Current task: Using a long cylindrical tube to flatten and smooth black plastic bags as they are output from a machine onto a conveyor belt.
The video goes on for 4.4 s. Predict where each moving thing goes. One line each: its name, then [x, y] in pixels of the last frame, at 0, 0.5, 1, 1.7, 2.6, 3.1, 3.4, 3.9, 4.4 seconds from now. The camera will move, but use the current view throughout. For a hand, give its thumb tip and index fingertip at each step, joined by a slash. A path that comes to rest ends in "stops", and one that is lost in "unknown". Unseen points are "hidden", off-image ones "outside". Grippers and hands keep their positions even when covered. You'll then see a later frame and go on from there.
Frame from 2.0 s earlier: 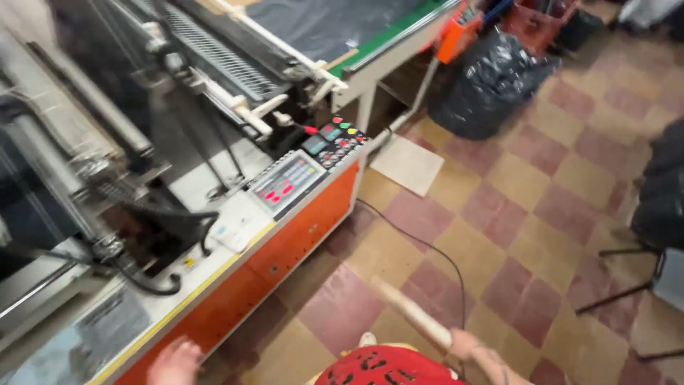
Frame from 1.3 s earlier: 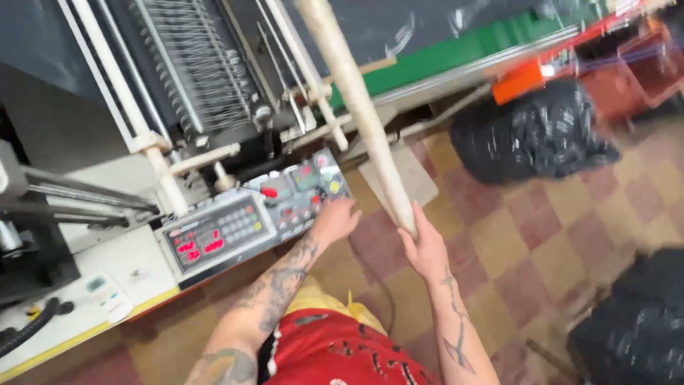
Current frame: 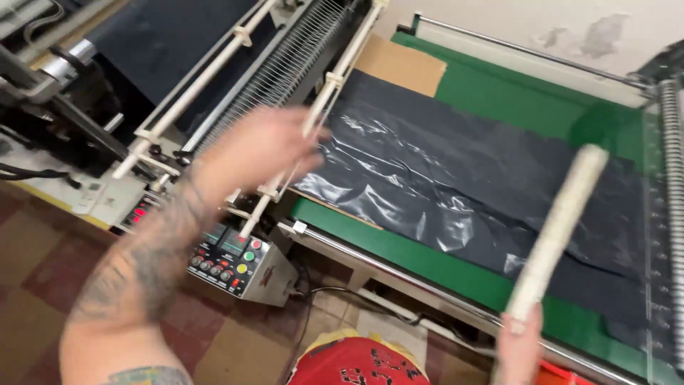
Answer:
long white tube: [543, 262] [351, 195] [592, 269] [388, 183] [560, 276] [391, 113] [397, 155] [402, 191] [566, 283]
stack of black plastic bags: [470, 192] [470, 192] [429, 172] [486, 198] [489, 192] [476, 193] [476, 193] [468, 188] [462, 195]
left hand: [324, 156]/[328, 140] [316, 350]/[314, 343] [311, 336]/[308, 329] [396, 232]/[374, 217] [527, 317]/[525, 289] [382, 92]/[423, 68] unknown
right hand: [507, 317]/[537, 305] [385, 268]/[390, 242] [569, 326]/[593, 316] [512, 286]/[522, 273] [521, 303]/[525, 298] [510, 292]/[512, 288] [516, 293]/[518, 289] [521, 298]/[525, 295] [544, 329]/[549, 343]

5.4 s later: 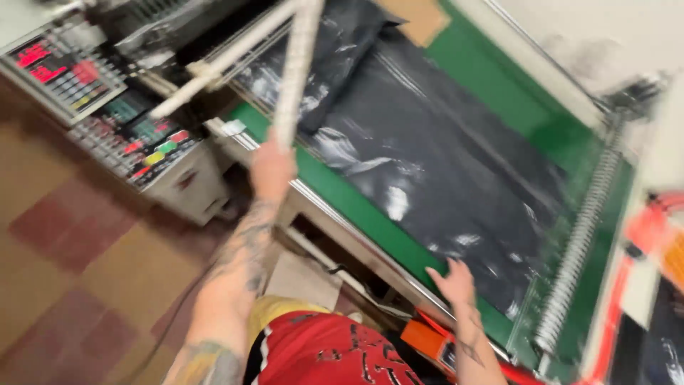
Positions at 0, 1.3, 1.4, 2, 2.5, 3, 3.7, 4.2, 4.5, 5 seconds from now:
long white tube: [291, 96] [337, 124] [319, 118] [393, 170] [445, 236] [271, 92] [405, 178] [451, 218] [359, 135] [272, 90]
stack of black plastic bags: [411, 160] [411, 160] [411, 160] [405, 133] [395, 138] [417, 158] [406, 128] [419, 131] [434, 161] [434, 161]
left hand: [293, 149]/[274, 132] [318, 185]/[307, 162] [314, 182]/[298, 162] [360, 218]/[360, 194] [390, 263]/[400, 237] [279, 147]/[259, 129] [370, 227]/[370, 203] [398, 256]/[403, 232] [329, 182]/[326, 158] [283, 150]/[262, 132]
right hand: [430, 265]/[449, 258] [435, 263]/[449, 259] [425, 263]/[441, 254] [422, 267]/[433, 255] [431, 262]/[433, 260] [421, 266]/[433, 256] [413, 271]/[429, 256] [427, 263]/[431, 260] [421, 263]/[435, 255] [418, 265]/[433, 254]

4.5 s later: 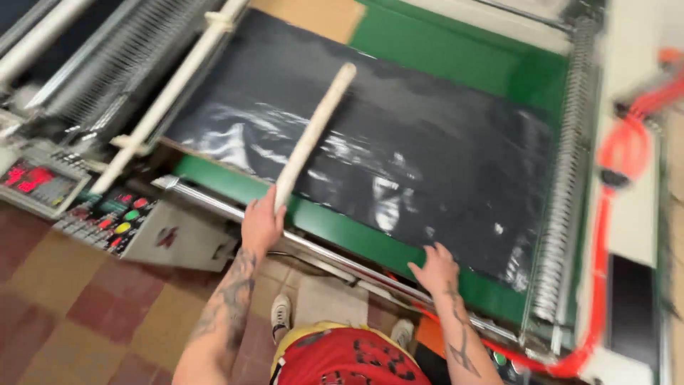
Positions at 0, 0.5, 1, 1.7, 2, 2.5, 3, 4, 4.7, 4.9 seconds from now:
long white tube: [299, 155] [202, 143] [401, 200] [322, 168] [211, 145] [305, 164] [398, 186] [353, 162] [292, 155] [293, 156]
stack of black plastic bags: [369, 150] [369, 150] [351, 127] [365, 164] [365, 164] [340, 146] [358, 140] [407, 133] stops
left hand: [285, 209]/[274, 187] [233, 193]/[208, 183] [370, 258]/[366, 231] [307, 219]/[299, 196] [238, 196]/[214, 184] [297, 224]/[284, 203] [361, 245]/[358, 218] [327, 224]/[318, 200] [287, 221]/[271, 200] [288, 217]/[276, 203]
right hand: [410, 260]/[425, 248] [412, 262]/[426, 247] [407, 264]/[422, 251] [418, 259]/[430, 247] [415, 262]/[427, 249] [409, 263]/[420, 250] [416, 257]/[423, 252] [440, 263]/[435, 269] [406, 275]/[413, 290] [405, 271]/[416, 287]

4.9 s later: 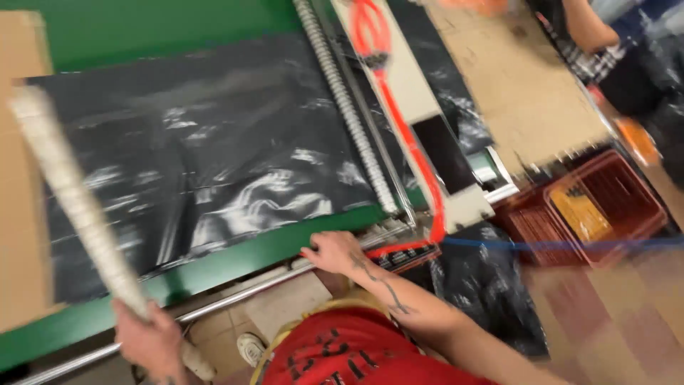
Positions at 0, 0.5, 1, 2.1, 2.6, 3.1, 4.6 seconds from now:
long white tube: [98, 241] outside outside [259, 224] [12, 293] [18, 280] [266, 232]
stack of black plastic bags: hidden hidden hidden [99, 276] [47, 362] [47, 362] [148, 206]
left hand: [152, 302]/[125, 301] [57, 333]/[10, 343] [41, 346]/outside [266, 267]/[247, 245] [106, 321]/[56, 331] [103, 319]/[59, 328] [264, 274]/[246, 252]
right hand: [304, 251]/[322, 254] [309, 267]/[335, 261] [308, 272]/[335, 267] [311, 233]/[316, 219] unknown

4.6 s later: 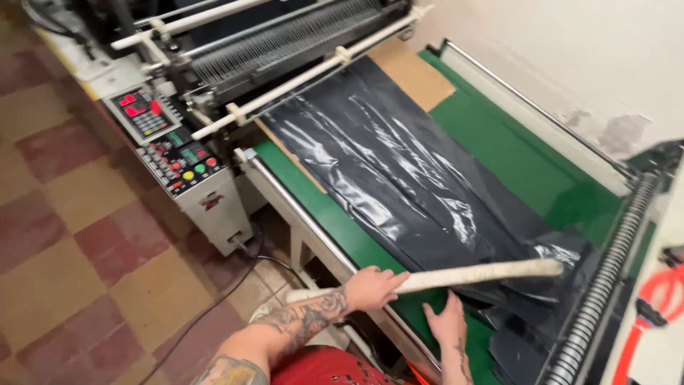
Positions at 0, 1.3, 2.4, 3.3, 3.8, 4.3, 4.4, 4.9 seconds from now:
long white tube: [433, 279] [426, 251] [298, 138] [462, 266] [308, 147] [297, 160] [328, 162] [471, 285]
stack of black plastic bags: [427, 192] [409, 164] [409, 198] [412, 179] [405, 198] [414, 199] [414, 188] [402, 181]
left hand: [397, 295]/[408, 272] [389, 285]/[393, 261] [299, 185]/[283, 167] [404, 284]/[416, 260] [302, 188]/[292, 169] [301, 187]/[289, 169] [316, 202]/[308, 183] [417, 305]/[426, 281]
right hand: [428, 301]/[451, 290] [413, 304]/[437, 292] [415, 301]/[436, 295] [417, 305]/[437, 297] [443, 298]/[449, 305] [419, 301]/[436, 295] stops

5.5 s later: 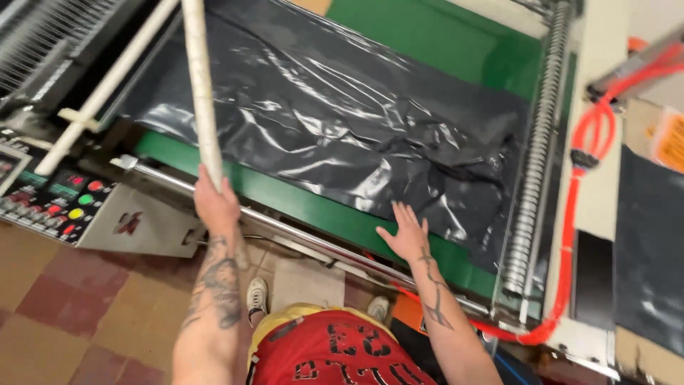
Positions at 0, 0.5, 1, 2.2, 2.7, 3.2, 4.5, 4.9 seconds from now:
long white tube: [206, 128] [210, 144] [434, 210] [209, 137] [424, 202] [202, 114] [403, 212] [206, 127]
stack of black plastic bags: [326, 128] [337, 127] [320, 105] [331, 122] [334, 123] [362, 129] [342, 128] [348, 137]
left hand: [226, 180]/[202, 166] [229, 177]/[206, 164] [391, 255]/[397, 229] [230, 183]/[206, 170] [395, 236]/[396, 209] [218, 177]/[195, 157] [366, 245]/[370, 218] [225, 187]/[201, 170]
right hand: [378, 228]/[395, 206] [375, 234]/[388, 211] [383, 239]/[389, 214] [385, 227]/[404, 213] [398, 231]/[410, 218] [382, 227]/[399, 212] [386, 232]/[395, 225] [379, 225]/[395, 212]

